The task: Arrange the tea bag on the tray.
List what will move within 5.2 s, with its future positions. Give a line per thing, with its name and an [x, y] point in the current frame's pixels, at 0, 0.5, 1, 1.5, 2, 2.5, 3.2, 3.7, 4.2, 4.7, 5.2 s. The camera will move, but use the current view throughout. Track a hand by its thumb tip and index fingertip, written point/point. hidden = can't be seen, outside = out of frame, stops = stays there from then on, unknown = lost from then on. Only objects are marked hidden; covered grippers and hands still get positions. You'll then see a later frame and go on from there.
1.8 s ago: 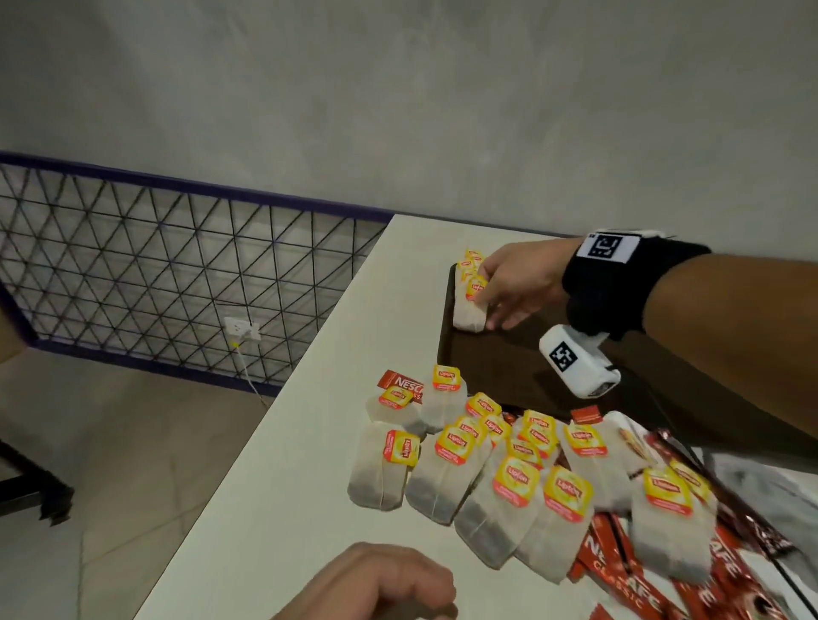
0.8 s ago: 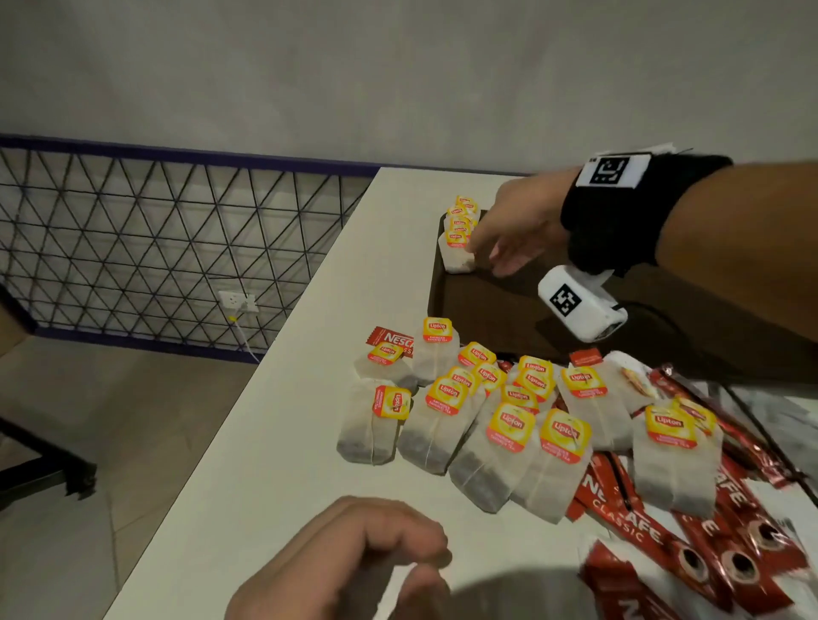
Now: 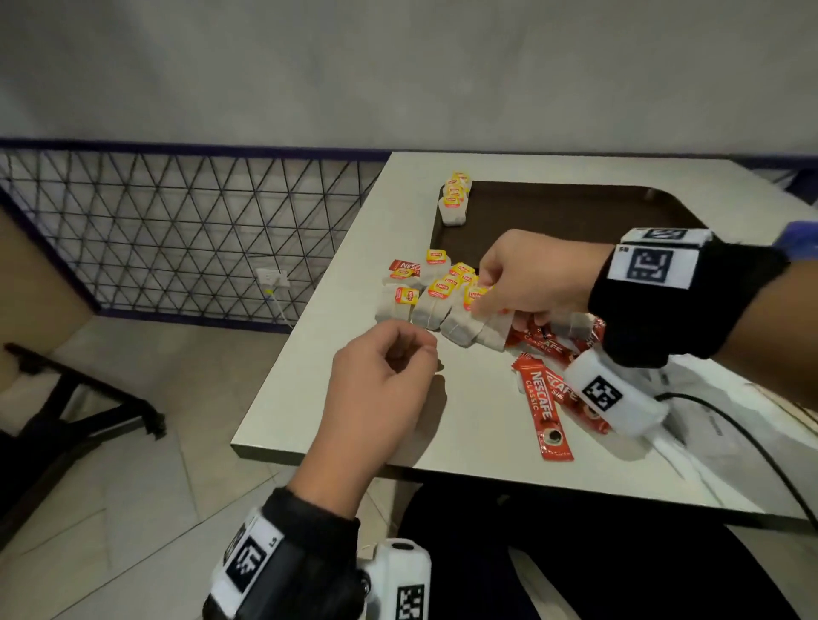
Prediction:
Lipton tea bag: [465, 317] [485, 336] [467, 331] [471, 340] [462, 337] hidden hidden hidden hidden hidden hidden
Lipton tea bag: [495, 331] [530, 356] [534, 339] [505, 342] [484, 339] [480, 333] [455, 218] stops
left hand: [427, 353]/[439, 350] [488, 351]/[488, 339] [469, 347]/[483, 339] [451, 334]/[479, 332] [471, 350]/[485, 334] [471, 346]/[478, 327] [450, 344]/[455, 355] unknown
right hand: [472, 308]/[494, 307] [502, 338]/[508, 340] [529, 339]/[525, 340] [501, 342]/[486, 312] [472, 336]/[467, 303] [490, 329]/[494, 335] [459, 217]/[460, 212] [452, 229]/[465, 225] unknown

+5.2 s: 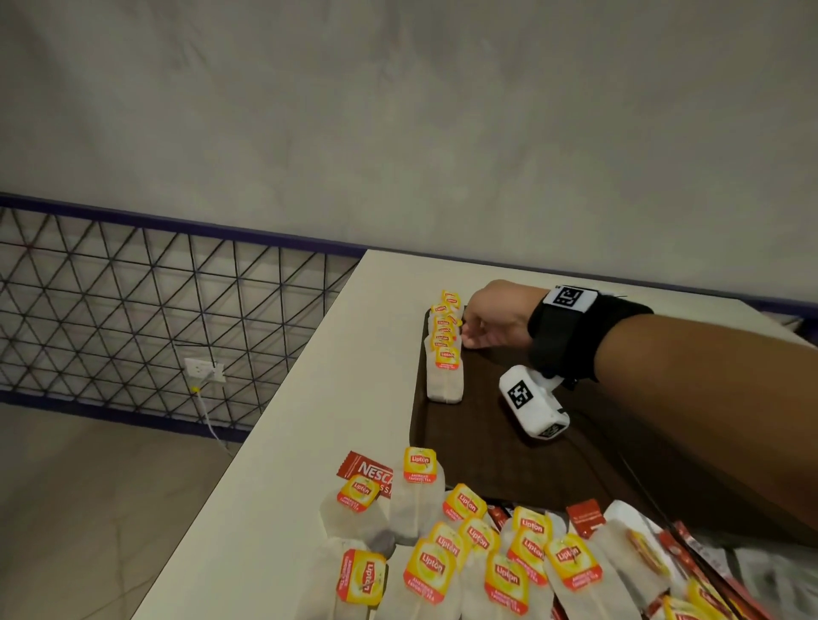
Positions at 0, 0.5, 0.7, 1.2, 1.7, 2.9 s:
Lipton tea bag: [502, 601] [502, 601] [502, 601] [502, 601] [487, 619] outside

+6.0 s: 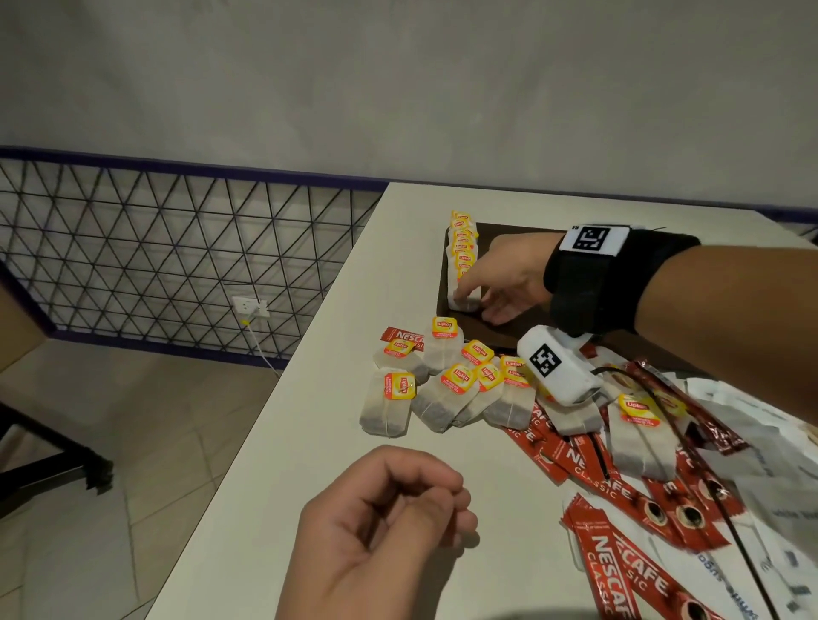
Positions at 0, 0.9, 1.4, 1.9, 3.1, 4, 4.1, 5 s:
Lipton tea bag: [389, 403] [402, 403] [446, 505] [479, 538] [510, 583] [494, 548] [497, 551] [500, 566]
left hand: [471, 539]/[473, 522] [406, 472]/[402, 458] [423, 482]/[418, 427] [452, 504]/[472, 494] [515, 589]/[505, 523] [471, 511]/[491, 498] [484, 519]/[494, 498] [499, 542]/[495, 530]
right hand: [461, 298]/[467, 296] [389, 413]/[405, 392] [441, 520]/[437, 451] [532, 564]/[500, 494] [532, 580]/[492, 502] [523, 522]/[524, 525] [525, 526]/[527, 524] [690, 393]/[699, 415]

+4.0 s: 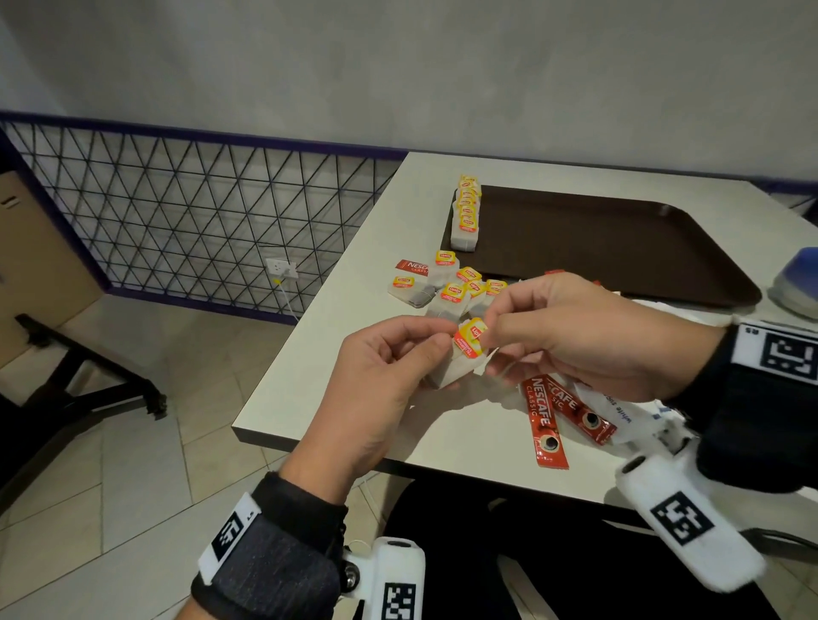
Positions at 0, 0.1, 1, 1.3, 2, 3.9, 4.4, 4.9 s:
Lipton tea bag: [458, 354] [458, 354] [448, 372] [442, 368] [447, 348] hidden hidden hidden
Lipton tea bag: [578, 325] [578, 325] [578, 325] [578, 317] [571, 353] hidden hidden hidden
left hand: [446, 339]/[459, 330] [451, 334]/[460, 329] [463, 361]/[461, 351] [462, 355]/[467, 344] [434, 347]/[453, 327] unknown
right hand: [477, 345]/[477, 345] [479, 349]/[480, 346] [615, 294]/[622, 312] [573, 308]/[592, 319] [592, 339]/[573, 318] unknown

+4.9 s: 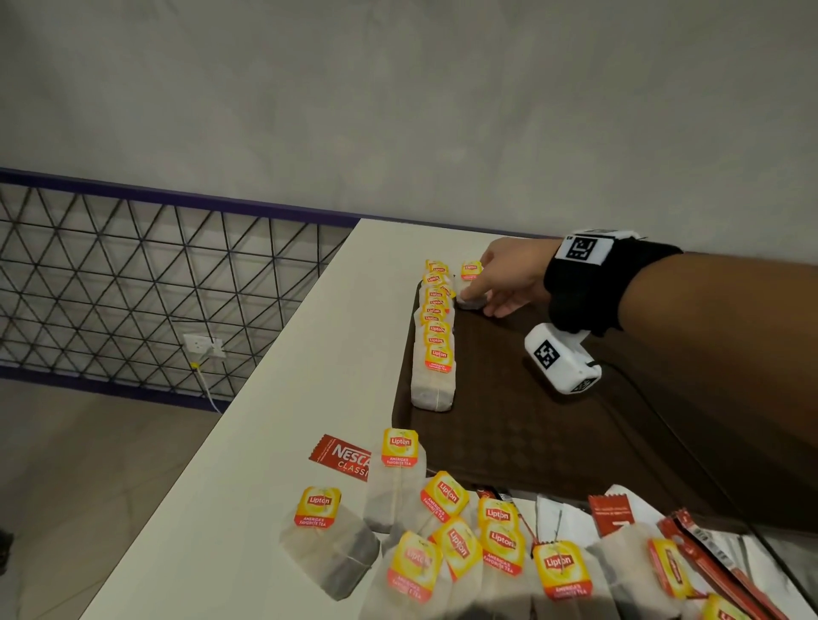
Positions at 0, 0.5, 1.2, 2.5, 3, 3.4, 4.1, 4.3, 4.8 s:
Lipton tea bag: [643, 568] [643, 568] [643, 568] [643, 568] [643, 568] [676, 577] outside outside outside

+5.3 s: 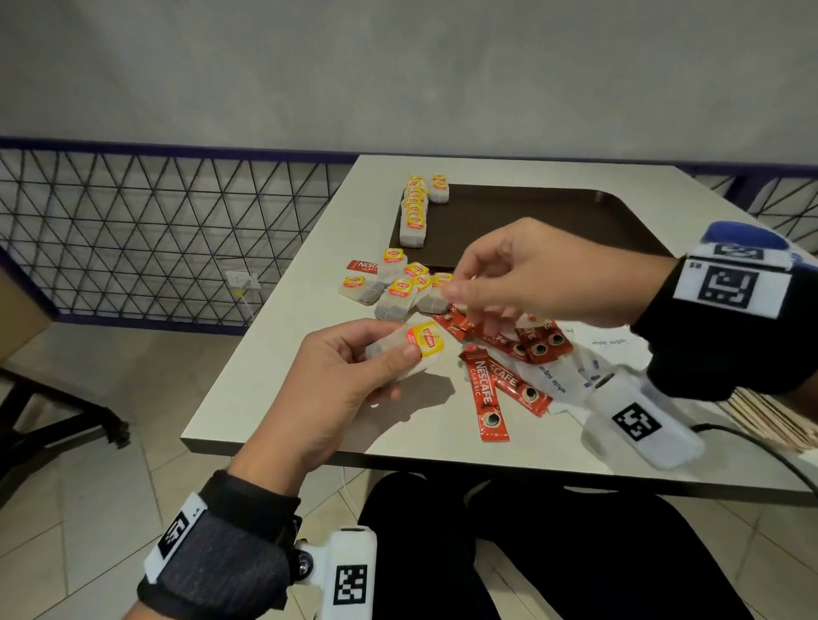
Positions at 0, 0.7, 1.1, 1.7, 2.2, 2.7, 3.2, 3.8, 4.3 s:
Lipton tea bag: [409, 349] [404, 342] [401, 341] [394, 340] [383, 356] [385, 346] hidden hidden hidden
Lipton tea bag: hidden [521, 313] [516, 311] [462, 306] [397, 335] [401, 327] [404, 309] [445, 256] hidden
left hand: [412, 350]/[417, 335] [410, 343]/[411, 329] [407, 343]/[410, 331] [339, 295]/[387, 312] [385, 332]/[393, 303] [388, 341]/[385, 305] [400, 346]/[387, 304] [405, 353]/[392, 317] unknown
right hand: [446, 292]/[456, 300] [525, 301]/[544, 309] [528, 299]/[535, 301] [459, 283]/[463, 266] [373, 322]/[372, 309] [382, 308]/[398, 309] [417, 310]/[420, 315] [457, 256]/[454, 255] unknown

